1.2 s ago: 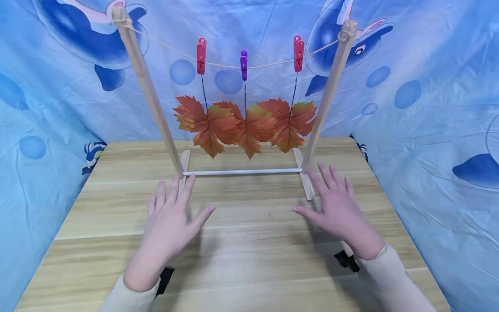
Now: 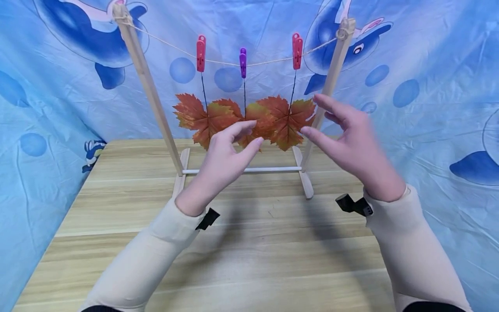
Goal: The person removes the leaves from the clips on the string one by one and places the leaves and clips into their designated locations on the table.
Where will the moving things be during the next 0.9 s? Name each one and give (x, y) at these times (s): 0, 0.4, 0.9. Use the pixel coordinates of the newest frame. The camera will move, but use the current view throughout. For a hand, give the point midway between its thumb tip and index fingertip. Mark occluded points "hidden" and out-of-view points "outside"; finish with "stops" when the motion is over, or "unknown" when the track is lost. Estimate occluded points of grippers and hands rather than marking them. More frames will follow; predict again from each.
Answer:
left hand: (256, 130) (268, 108) (283, 90)
right hand: (305, 113) (308, 80) (307, 49)

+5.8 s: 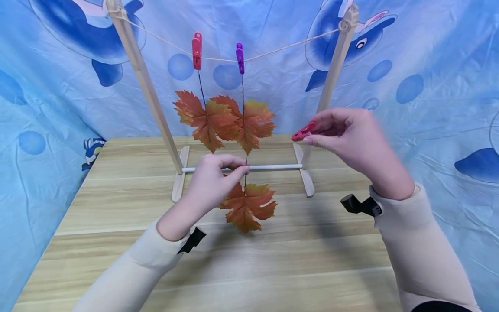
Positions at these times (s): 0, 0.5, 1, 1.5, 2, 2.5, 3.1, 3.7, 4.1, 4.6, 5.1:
orange maple leaf: (248, 205) (224, 213) (206, 222) (201, 229) (201, 233) stops
red clothespin: (303, 133) (293, 160) (284, 176) (283, 184) (280, 190) (281, 193) stops
left hand: (245, 169) (221, 175) (205, 181) (202, 185) (200, 189) (203, 192) (207, 193) (207, 188) (209, 180) (215, 163) (225, 137)
right hand: (302, 133) (290, 160) (286, 178) (285, 186) (283, 194) (282, 198) (282, 200) (282, 194) (281, 184) (276, 165) (271, 128)

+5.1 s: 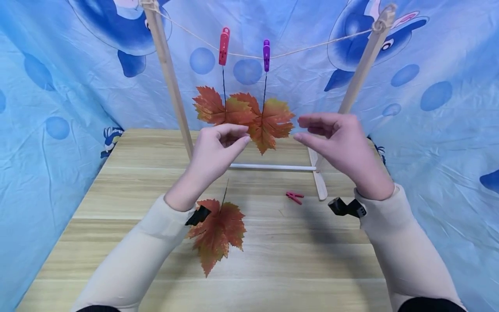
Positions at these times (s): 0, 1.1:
left hand: (245, 134) (257, 85)
right hand: (293, 128) (283, 54)

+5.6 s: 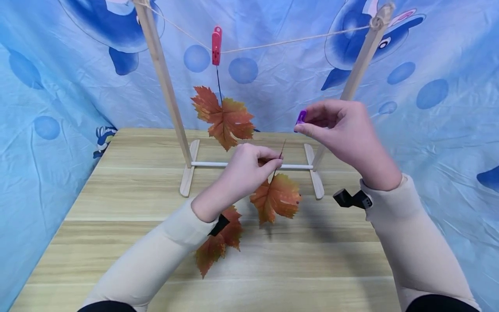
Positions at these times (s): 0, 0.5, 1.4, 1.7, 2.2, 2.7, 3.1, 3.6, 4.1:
orange maple leaf: (274, 196) (259, 203) (223, 214) (213, 223) (207, 226) (206, 228) (210, 228) stops
purple clothespin: (301, 119) (300, 139) (293, 172) (292, 181) (288, 191) (289, 197) (289, 204) stops
left hand: (280, 162) (266, 170) (226, 171) (215, 175) (206, 179) (204, 185) (206, 188) (209, 191) (208, 191)
right hand: (294, 123) (293, 144) (288, 174) (286, 181) (287, 193) (288, 199) (290, 207) (291, 212) (291, 212)

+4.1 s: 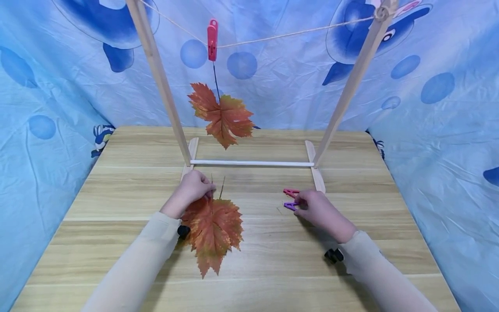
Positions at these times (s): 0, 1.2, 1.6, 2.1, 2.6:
left hand: (207, 191) (203, 150) (201, 132) (201, 104) (203, 73)
right hand: (291, 211) (283, 182) (276, 163) (260, 135) (239, 85)

